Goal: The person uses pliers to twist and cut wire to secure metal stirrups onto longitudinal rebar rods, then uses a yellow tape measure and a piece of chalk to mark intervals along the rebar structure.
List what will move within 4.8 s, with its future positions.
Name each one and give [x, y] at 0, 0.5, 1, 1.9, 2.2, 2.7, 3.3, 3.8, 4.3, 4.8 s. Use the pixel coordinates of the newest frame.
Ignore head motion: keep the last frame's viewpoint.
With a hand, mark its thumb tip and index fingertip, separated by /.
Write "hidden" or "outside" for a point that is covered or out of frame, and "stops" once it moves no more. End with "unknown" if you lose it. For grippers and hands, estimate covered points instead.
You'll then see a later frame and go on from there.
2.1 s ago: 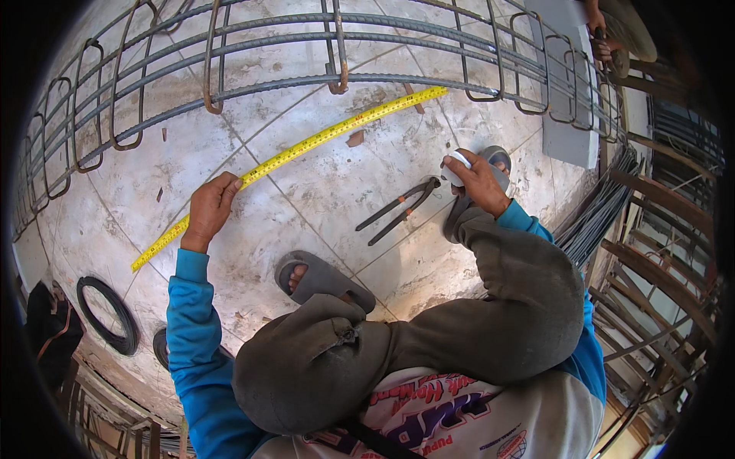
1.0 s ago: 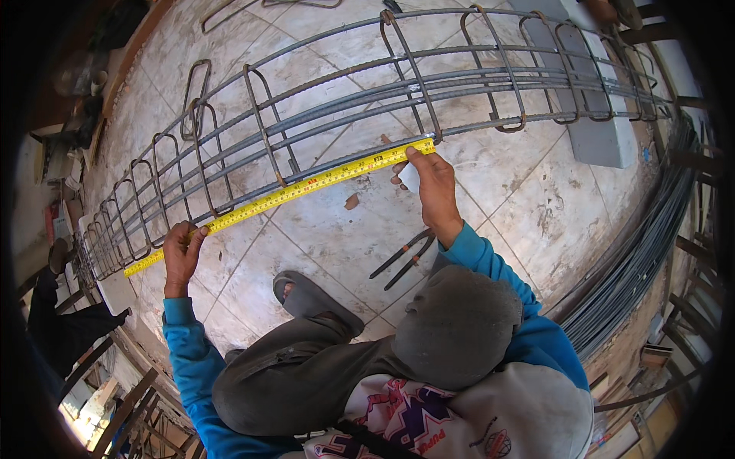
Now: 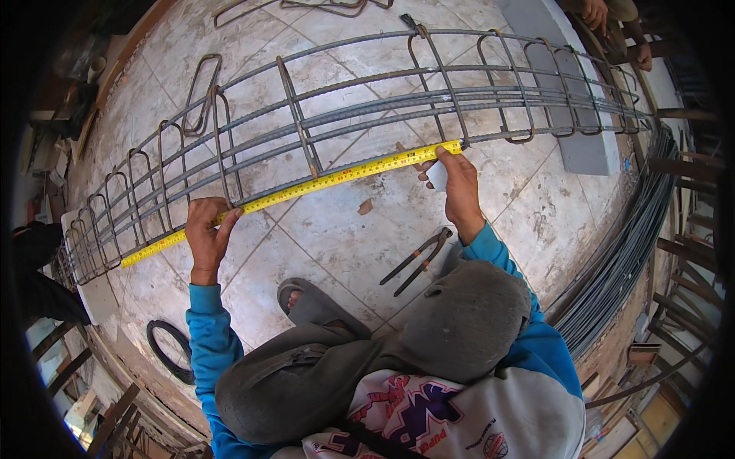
yellow measuring tape strip: [287, 194] [270, 201] [259, 205] [264, 201] [280, 175] [250, 90] [254, 99] [251, 93] stops
white chalk piece: [436, 176] [448, 160] [424, 139] [378, 103] [460, 53] [483, 77] [457, 86] [452, 91] [449, 93] [441, 81]
left hand: [238, 211]/[228, 212] [240, 210]/[228, 210] [242, 208]/[229, 211] [241, 207]/[230, 211] [225, 201]/[218, 206] [217, 107]/[201, 120] [216, 115]/[201, 129] [215, 113]/[201, 130] [214, 113]/[201, 128] [220, 108]/[205, 124]
right hand: [442, 147]/[432, 155] [434, 166]/[431, 147] [387, 155]/[386, 138] [381, 100]/[383, 84] [463, 48]/[461, 37] [491, 73]/[489, 63] [461, 81]/[460, 72] [457, 85]/[455, 77] [453, 87]/[452, 78] [446, 75]/[445, 65]

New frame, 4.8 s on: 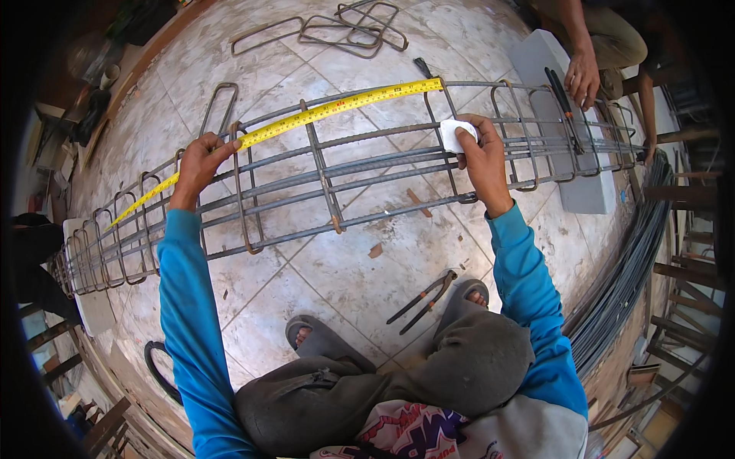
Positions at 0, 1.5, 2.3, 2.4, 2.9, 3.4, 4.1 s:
yellow measuring tape strip: [270, 131] [254, 212] [205, 148] [216, 144] [241, 163] [243, 168] [231, 177]
white chalk piece: [456, 135] [369, 82] [374, 128] [376, 134] [380, 140] [381, 149] [397, 215]
left hand: [239, 144]/[222, 157] [173, 258]/[163, 269] [159, 249]/[163, 263] [163, 247]/[166, 262] [181, 253]/[181, 268] [184, 255]/[184, 272] [171, 256]/[171, 270]
right hand: [461, 130]/[460, 120] [367, 89]/[376, 80] [373, 129]/[376, 115] [374, 135]/[378, 120] [378, 143]/[382, 126] [378, 153]/[382, 136] [394, 215]/[397, 198]

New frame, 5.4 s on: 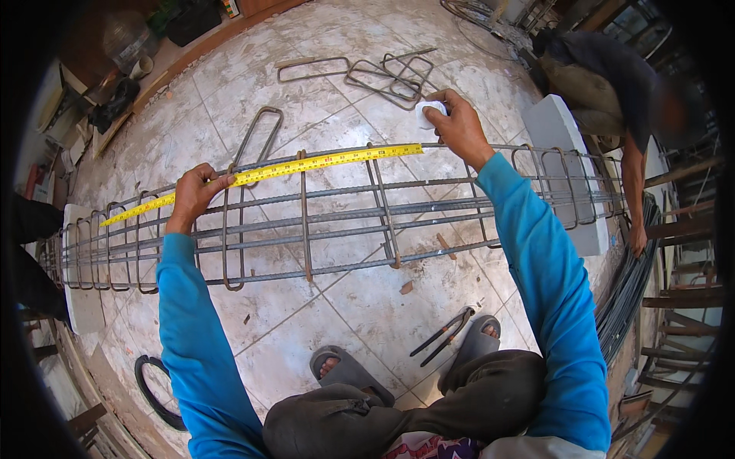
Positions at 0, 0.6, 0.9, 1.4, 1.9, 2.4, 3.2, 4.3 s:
yellow measuring tape strip: [264, 173] [257, 181] [257, 181] [252, 191] [292, 269] [281, 276] [274, 277] [285, 319]
white chalk piece: [430, 112] [355, 132] [352, 137] [343, 137] [449, 167] [447, 179] [393, 215] [355, 149]
left hand: [232, 179]/[213, 188] [234, 184]/[217, 189] [235, 185]/[218, 189] [228, 195]/[210, 202] [256, 270]/[236, 271] [233, 279]/[216, 280] [235, 281]/[219, 285] [251, 322]/[232, 320]
right hand: [427, 111]/[431, 103] [351, 134]/[355, 123] [349, 138]/[352, 126] [343, 140]/[347, 128] [449, 163]/[449, 153] [446, 177]/[446, 167] [392, 214]/[392, 202] [350, 153]/[356, 139]

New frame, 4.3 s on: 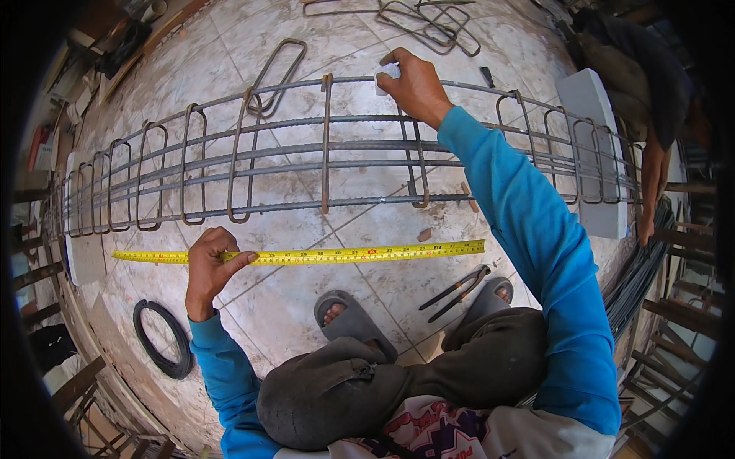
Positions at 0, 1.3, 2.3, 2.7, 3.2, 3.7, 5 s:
yellow measuring tape strip: [293, 257] [337, 302] [348, 307] [345, 309] [352, 310] [353, 309] [271, 260]
white chalk piece: [387, 78] [381, 125] [389, 158] [394, 159] [387, 140] [394, 140] [443, 125]
left hand: [255, 259]/[234, 257] [311, 304]/[292, 303] [326, 307]/[307, 306] [323, 310]/[308, 309] [332, 311]/[316, 312] [333, 310]/[317, 311] [237, 338]/[233, 342]
right hand: [382, 81]/[389, 68] [379, 130]/[386, 117] [386, 169]/[391, 153] [392, 163]/[392, 147] [382, 134]/[390, 129] [387, 135]/[389, 130] [451, 118]/[435, 109]

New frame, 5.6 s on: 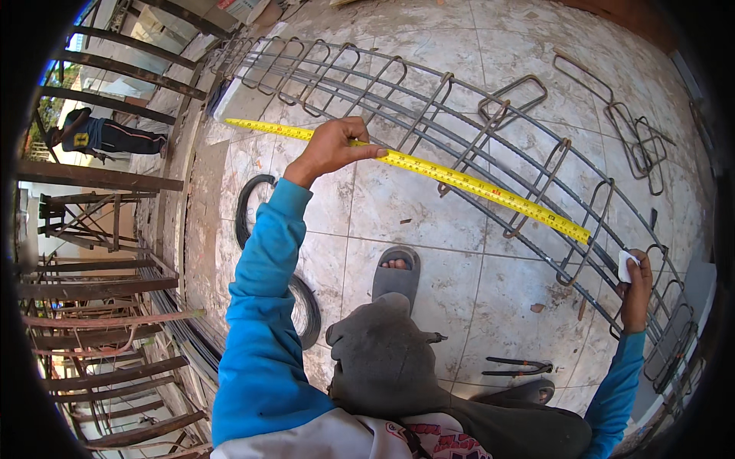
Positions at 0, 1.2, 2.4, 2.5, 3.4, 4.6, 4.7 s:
yellow measuring tape strip: [413, 164] [463, 95] [473, 94] [471, 94] [465, 100] [447, 104] [445, 105]
white chalk piece: [626, 266] [547, 282] [616, 158] [607, 154] [547, 119] [540, 121] [540, 121]
left hand: [382, 155]/[362, 149] [415, 75]/[403, 76] [437, 75]/[424, 73] [435, 75]/[423, 74] [434, 86]/[421, 81] [416, 89]/[404, 83] [416, 90]/[404, 84]
right hand: [630, 257]/[628, 253] [551, 280]/[559, 273] [611, 148]/[619, 151] [605, 146]/[614, 148] [545, 121]/[554, 116] [539, 127]/[547, 121] [539, 128]/[546, 121]

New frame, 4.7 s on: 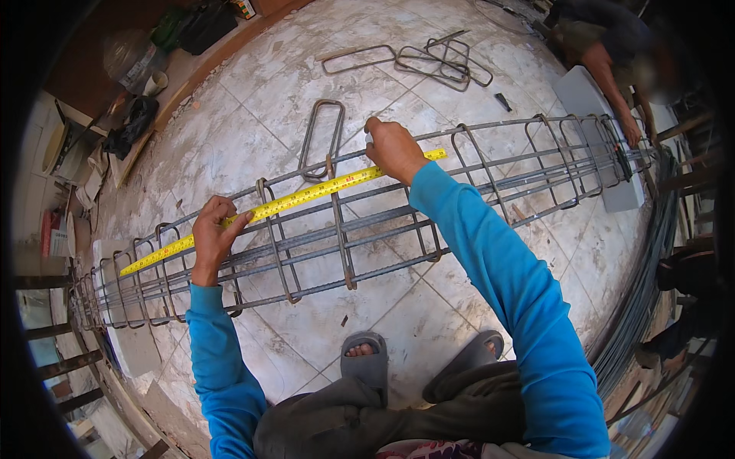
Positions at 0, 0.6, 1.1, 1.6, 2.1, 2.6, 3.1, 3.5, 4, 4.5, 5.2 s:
yellow measuring tape strip: [283, 204] [290, 298] [305, 331] [313, 325] [319, 337] [320, 348] [330, 348] [319, 352] [262, 283] [273, 297] [318, 291]
white chalk piece: [370, 139] hidden hidden [390, 212] [392, 212] [398, 240] [403, 242] [450, 229] [515, 211] [439, 294] [437, 303]
left hand: [249, 216]/[234, 220] [240, 299]/[220, 293] [257, 328]/[238, 323] [268, 332]/[252, 331] [275, 340]/[259, 339] [283, 350]/[265, 347] [289, 348]/[271, 344] [281, 355]/[264, 353] [189, 324]/[180, 331] [209, 320]/[198, 324] [280, 304]/[264, 308]
right hand: [374, 146]/[375, 133] [388, 172]/[387, 162] [392, 206]/[395, 196] [386, 200]/[392, 195] [398, 219]/[401, 207] [405, 248]/[408, 237] [405, 249]/[406, 230] [423, 302]/[421, 289] [519, 212]/[513, 200] [440, 297]/[437, 283] [438, 303]/[437, 293]

